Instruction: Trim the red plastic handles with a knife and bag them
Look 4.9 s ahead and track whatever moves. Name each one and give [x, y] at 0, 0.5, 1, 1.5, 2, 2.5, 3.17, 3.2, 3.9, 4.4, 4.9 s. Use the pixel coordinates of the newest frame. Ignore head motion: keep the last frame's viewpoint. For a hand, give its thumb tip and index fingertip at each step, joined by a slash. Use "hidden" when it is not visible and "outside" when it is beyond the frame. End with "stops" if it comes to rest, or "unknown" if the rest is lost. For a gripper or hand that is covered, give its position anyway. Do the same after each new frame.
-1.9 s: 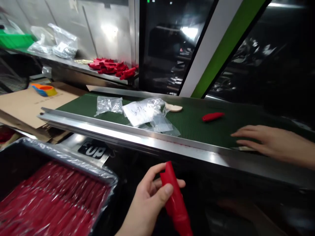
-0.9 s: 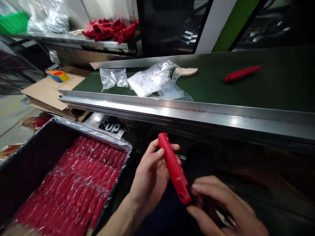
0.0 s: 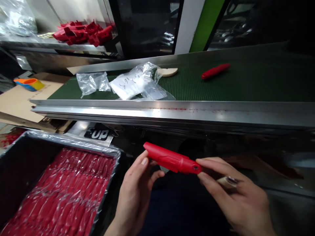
red plastic handle: [172, 159] [178, 163] [174, 161] [165, 174] [170, 201] [171, 205] [165, 202] [164, 202] [157, 179] [162, 202] [165, 203]
trimming knife with cream handle: [225, 183] [230, 167] [214, 158] [209, 197] [203, 163] [202, 166] [205, 180] [205, 181] [202, 202] [206, 162] [208, 163]
left hand: [148, 158]/[154, 150] [156, 166]/[158, 160] [153, 162]/[155, 165] [159, 159]/[159, 155] [168, 178]/[175, 173] [171, 183]/[176, 177] [161, 170]/[171, 172] [161, 170]/[171, 172] [153, 150]/[160, 149] [177, 187]/[170, 175] [181, 188]/[173, 179]
right hand: [203, 174]/[198, 165] [210, 169]/[204, 154] [200, 160]/[194, 154] [188, 195]/[180, 174] [201, 176]/[182, 165] [199, 175]/[181, 166] [195, 191]/[175, 183] [194, 192]/[175, 185] [202, 210]/[178, 210] [199, 173]/[177, 165] [202, 172]/[180, 165]

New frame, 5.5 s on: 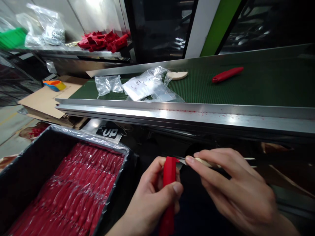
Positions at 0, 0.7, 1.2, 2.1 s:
trimming knife with cream handle: [214, 163] [211, 168] [213, 163] [208, 166]
left hand: [185, 182]/[179, 176] [174, 184]/[180, 176] [173, 191]/[181, 182] [171, 184]/[180, 186]
right hand: [207, 172]/[189, 161] [204, 177]/[186, 167] [204, 173]/[190, 161] [199, 178]/[186, 171]

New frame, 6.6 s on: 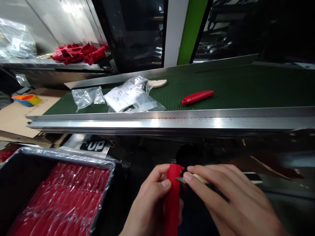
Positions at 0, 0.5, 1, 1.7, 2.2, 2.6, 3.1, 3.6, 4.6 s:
red plastic handle: [172, 200] [165, 189] [164, 180] [169, 194] [174, 197] [170, 193] [175, 193] [175, 194] [172, 215]
trimming knife with cream handle: [214, 181] [207, 199] [209, 186] [211, 169] [225, 151] [211, 169] [211, 172] [212, 172] [220, 165]
left hand: [170, 178]/[179, 175] [165, 162]/[173, 157] [166, 158]/[171, 152] [188, 189]/[177, 172] [192, 199]/[183, 180] [183, 191]/[183, 172] [186, 198]/[190, 173] [188, 201]/[191, 175] [172, 193]/[205, 205]
right hand: [211, 192]/[186, 181] [204, 206]/[178, 200] unknown

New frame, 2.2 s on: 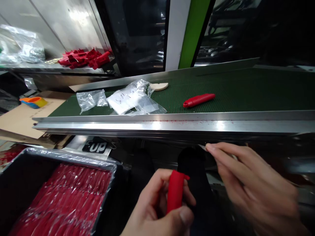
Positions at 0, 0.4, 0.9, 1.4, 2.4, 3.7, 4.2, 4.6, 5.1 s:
red plastic handle: [175, 200] [171, 196] [176, 195] [176, 196] [173, 218] [154, 172] [155, 173] [144, 170] [149, 166]
trimming knife with cream handle: [226, 155] [212, 173] [212, 175] [212, 175] [221, 168] hidden [193, 197] [238, 134] [227, 110]
left hand: [193, 202]/[184, 183] [183, 194]/[184, 175] [187, 200]/[191, 176] [188, 204]/[192, 178] [173, 196]/[206, 209] [144, 145]/[157, 137] [143, 146]/[157, 140] [135, 145]/[147, 139] [155, 170]/[141, 142]
right hand: [219, 169]/[203, 154] [213, 185]/[192, 172] [214, 190]/[195, 179] [215, 189]/[197, 177] [215, 186]/[194, 181] unknown

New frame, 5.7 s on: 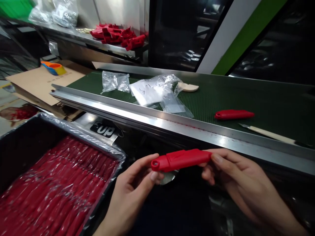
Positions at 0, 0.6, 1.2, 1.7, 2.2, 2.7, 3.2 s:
red plastic handle: [181, 159] [178, 161] [169, 158] [154, 165] [135, 175] [153, 178] [206, 178]
small clear plastic bag: hidden hidden [175, 105] [164, 99] [157, 143] [168, 177] [171, 181]
left hand: [160, 170]/[157, 157] [152, 170]/[151, 156] [153, 168]/[144, 148] unknown
right hand: [214, 157]/[202, 157] [209, 173]/[202, 165] [191, 167]/[185, 164] [163, 104]/[162, 101] [159, 155]/[160, 161] [177, 186]/[173, 185] [231, 208]/[228, 197]

